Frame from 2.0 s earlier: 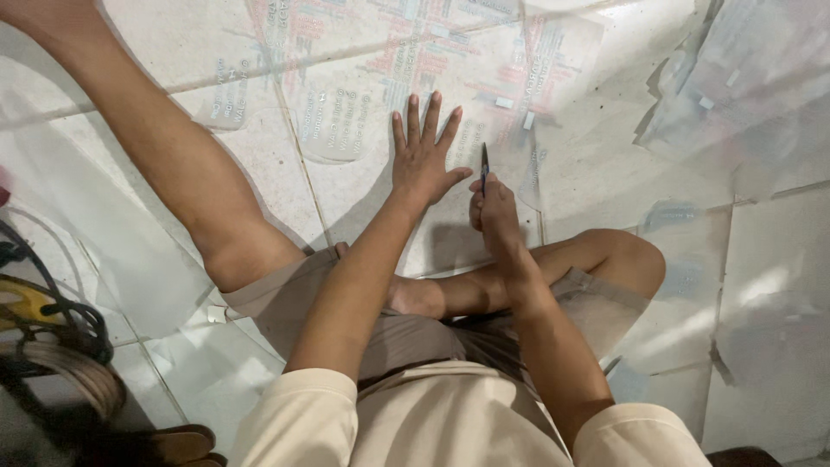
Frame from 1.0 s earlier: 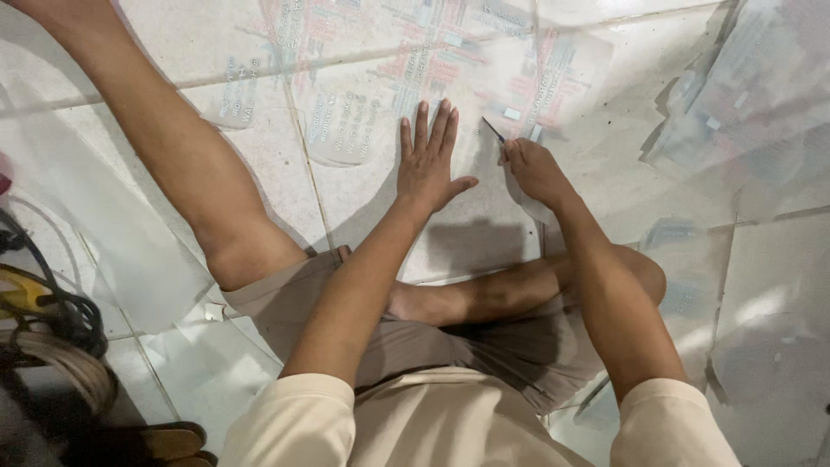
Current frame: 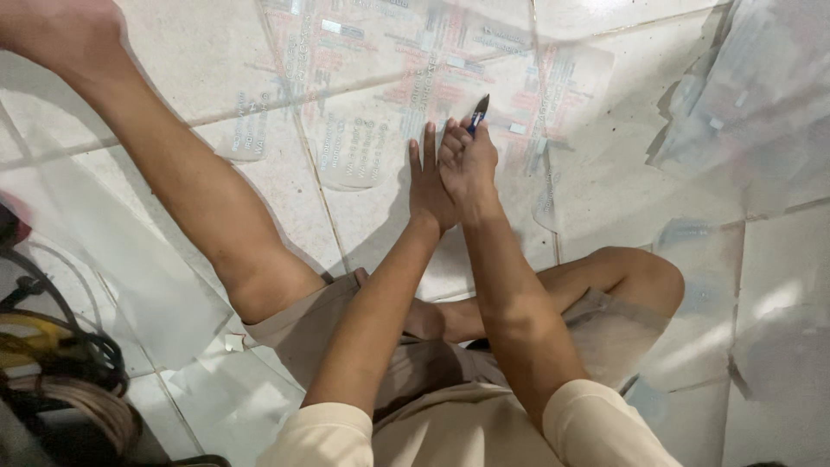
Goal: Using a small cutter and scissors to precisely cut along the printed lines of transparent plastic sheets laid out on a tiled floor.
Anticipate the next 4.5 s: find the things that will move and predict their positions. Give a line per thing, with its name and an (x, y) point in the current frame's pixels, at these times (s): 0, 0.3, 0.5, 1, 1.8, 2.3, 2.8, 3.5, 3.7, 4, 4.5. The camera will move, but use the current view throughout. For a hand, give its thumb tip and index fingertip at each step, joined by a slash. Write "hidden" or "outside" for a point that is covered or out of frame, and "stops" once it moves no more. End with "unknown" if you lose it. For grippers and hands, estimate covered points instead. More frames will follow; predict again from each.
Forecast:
blue-handled thread snips: (479, 115) (491, 108) (499, 104) (515, 89) (531, 62) (530, 47) (542, 15) (547, 143) (453, 204) (441, 193) (433, 185)
large printed transparent plastic sheet: (409, 88) (413, 88) (413, 90) (418, 89) (411, 86) (408, 83) (409, 80) (383, 81) (391, 89) (390, 97) (388, 95)
left hand: (473, 182)/(464, 134) (473, 185)/(466, 137) (484, 194)/(462, 135) (486, 197)/(462, 131) (489, 195)/(462, 130) (501, 188)/(466, 125) (507, 119)/(493, 69) (393, 151)/(375, 104) (406, 155)/(384, 109) (413, 167)/(387, 114) (415, 175)/(386, 111)
right hand: (482, 119)/(464, 125) (495, 112)/(479, 113) (503, 109)/(485, 113) (519, 96)/(500, 98) (543, 63)/(524, 84) (540, 50)/(525, 71) (553, 26)/(528, 50) (545, 164)/(539, 167) (468, 209)/(453, 227) (452, 195)/(435, 216) (442, 189)/(432, 211)

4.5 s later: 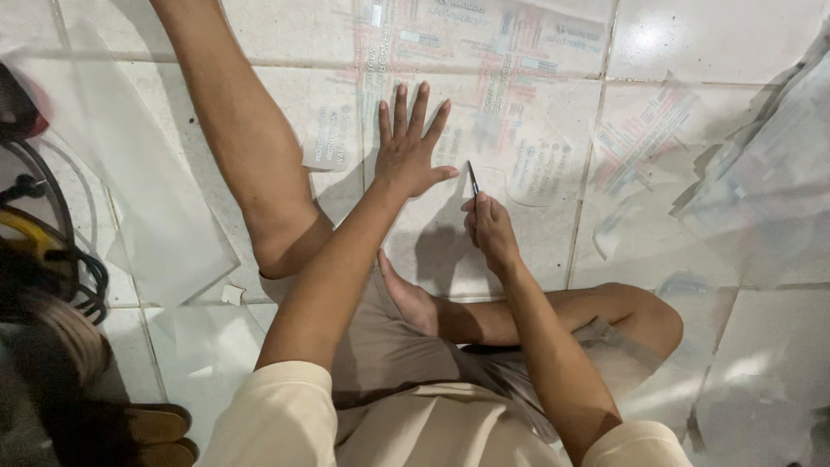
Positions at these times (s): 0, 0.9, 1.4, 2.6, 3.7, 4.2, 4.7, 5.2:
blue-handled thread snips: (473, 184) (473, 131) (445, 121) (458, 70) (436, 73) (429, 72) (441, 61) (452, 49)
left hand: (457, 170)/(448, 100) (457, 171)/(430, 91) (447, 157)/(424, 93) (468, 171)/(427, 101) (419, 98)/(408, 55) (405, 130)/(403, 64) (419, 103)/(402, 62) (427, 92)/(412, 47)
right hand: (482, 190)/(465, 209) (482, 136)/(484, 160) (456, 126)/(441, 149) (470, 76)/(457, 103) (446, 80)/(431, 106) (440, 79)/(416, 92) (452, 68)/(430, 76) (463, 50)/(444, 72)

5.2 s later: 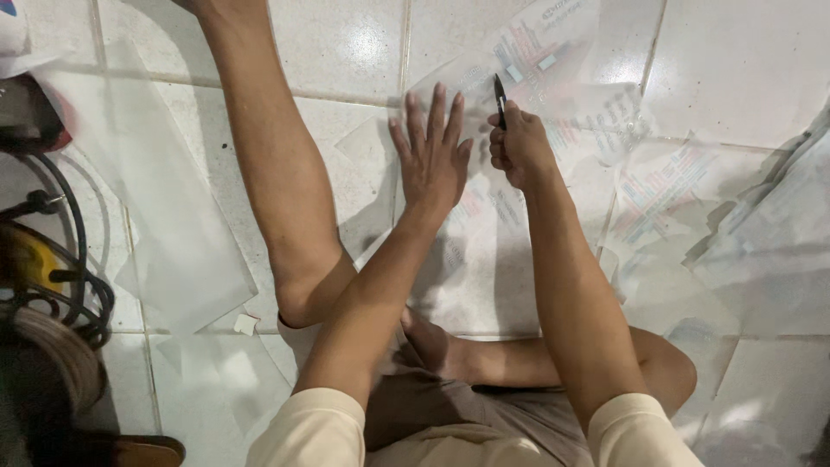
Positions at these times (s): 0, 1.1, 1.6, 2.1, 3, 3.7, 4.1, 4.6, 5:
blue-handled thread snips: (501, 100) (514, 17) (588, 113) (470, 280) (451, 259) (444, 227) (449, 219) (433, 207) (424, 202)
large printed transparent plastic sheet: (482, 136) (476, 152) (449, 161) (447, 164) (459, 163) (455, 165) (466, 167) stops
printed transparent plastic section with rounded lobe: hidden hidden (609, 68) (636, 97) stops
left hand: (472, 138)/(463, 95) (491, 114)/(484, 65) (416, 194)/(402, 163) (423, 260)/(389, 233) (435, 258)/(422, 185) (435, 261)/(415, 180) (428, 261)/(422, 175) (415, 263)/(427, 166) (419, 264)/(429, 167)
right hand: (511, 102)/(490, 121) (523, 30)/(509, 59) (589, 130)/(611, 101) (481, 281)/(462, 294) (461, 264)/(443, 280) (457, 233)/(442, 254) (460, 218)/(455, 243) (443, 206)/(458, 224) (428, 203)/(442, 219)

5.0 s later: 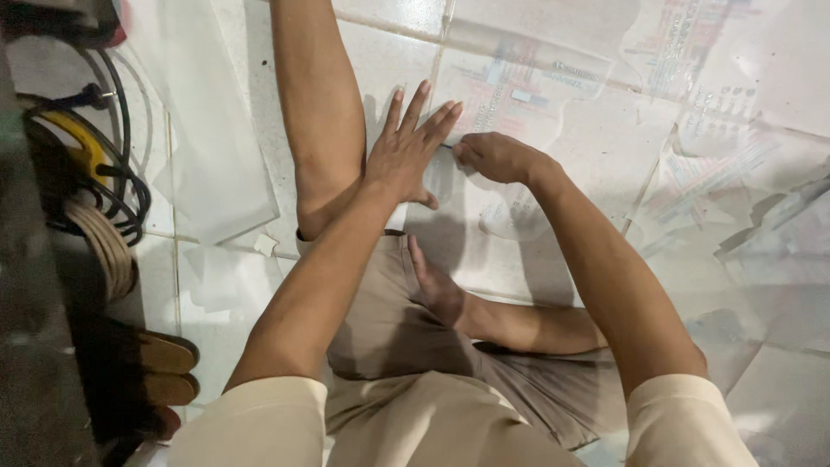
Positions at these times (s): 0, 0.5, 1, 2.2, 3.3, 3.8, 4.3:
blue-handled thread snips: (451, 148) (448, 156) (496, 183) (715, 364) (513, 224) (516, 218) (517, 210)
large printed transparent plastic sheet: (506, 114) (504, 114) (508, 125) (523, 139) (494, 130) (493, 133) (486, 132)
small clear plastic cutout: hidden hidden (460, 189) (724, 348) hidden hidden hidden
left hand: (437, 211)/(461, 109) (448, 215)/(460, 105) (415, 230)/(384, 178) (464, 191)/(471, 148) (504, 200)/(507, 153) (502, 211)/(509, 151) (501, 211)/(509, 150)
right hand: (455, 148)/(467, 169) (455, 154)/(459, 163) (483, 198)/(485, 193) (723, 377)/(694, 350) (523, 233)/(497, 245) (524, 230)/(499, 242) (527, 218)/(506, 235)

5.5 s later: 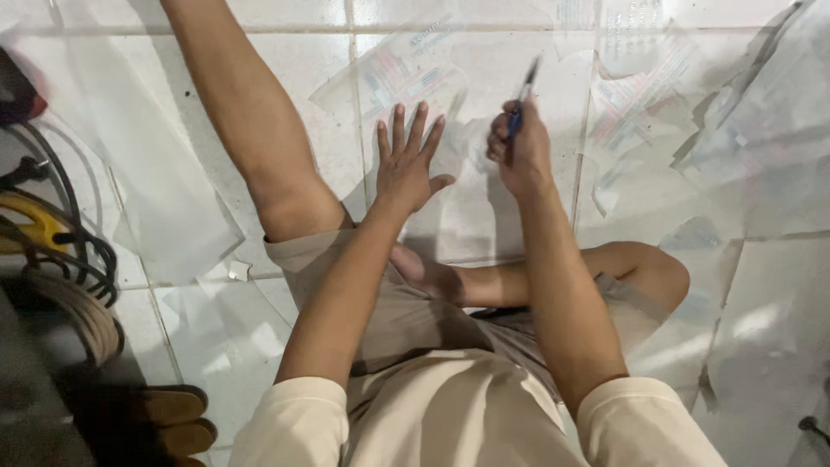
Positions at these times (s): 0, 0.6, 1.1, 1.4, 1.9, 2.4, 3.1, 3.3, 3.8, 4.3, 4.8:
blue-handled thread snips: (523, 97) (654, 214) (648, 466) (652, 448) (538, 190) (518, 142) (494, 129) (490, 124) (479, 118) (471, 111) (477, 86)
large printed transparent plastic sheet: (396, 88) (428, 80) (454, 101) (432, 105) (444, 114) (451, 106) (440, 102) (439, 101) (436, 102) (437, 101) (422, 99)
small rounded clear plastic cutout: (525, 114) (573, 213) (629, 407) (619, 402) stops
left hand: (453, 178)/(442, 117) (463, 177)/(454, 121) (467, 182)/(458, 136) (451, 190)/(446, 142) (446, 178)/(443, 119) (476, 144)/(474, 72) (471, 150)/(470, 67) (472, 150)/(470, 66) (470, 149)/(469, 66) (475, 143)/(460, 62) (470, 145)/(459, 64)
right hand: (526, 96)/(504, 112) (611, 214)/(630, 219) (632, 426)/(633, 432) (653, 437)/(635, 432) (556, 200)/(526, 213) (527, 139)/(518, 165) (504, 133)/(502, 159) (502, 129)/(502, 156) (488, 124)/(493, 151) (477, 115)/(471, 141) (483, 87)/(468, 104)

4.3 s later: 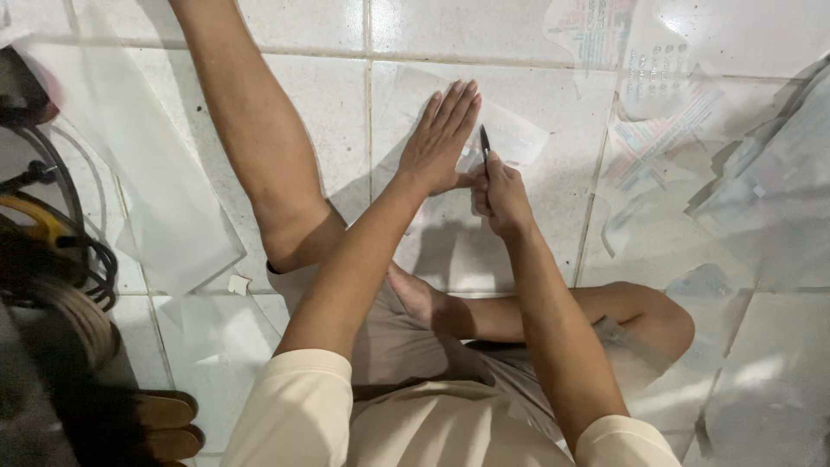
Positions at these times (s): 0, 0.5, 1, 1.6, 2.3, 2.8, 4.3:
blue-handled thread snips: (485, 147) (493, 120) (593, 116) (691, 254) (710, 249) (606, 280) (578, 216)
large printed transparent plastic sheet: (451, 132) (436, 129) (440, 133) (438, 160) (517, 192) (593, 229) hidden
printed transparent plastic section with rounded lobe: (625, 45) (625, 45) (625, 45) (625, 45) (625, 45) (625, 45) (548, 35)
small clear plastic label piece: hidden hidden (599, 141) (657, 239) hidden hidden hidden
left hand: (487, 177)/(478, 95) (481, 179)/(477, 97) (482, 185)/(480, 102) (436, 111)/(433, 76) (496, 161)/(499, 150) (587, 228)/(590, 210) (549, 160)/(544, 113)
right hand: (492, 150)/(483, 177) (500, 121)/(483, 138) (579, 132)/(577, 134) (677, 251)/(686, 249) (700, 247)/(679, 252) (580, 283)/(586, 280) (585, 234)/(564, 222)

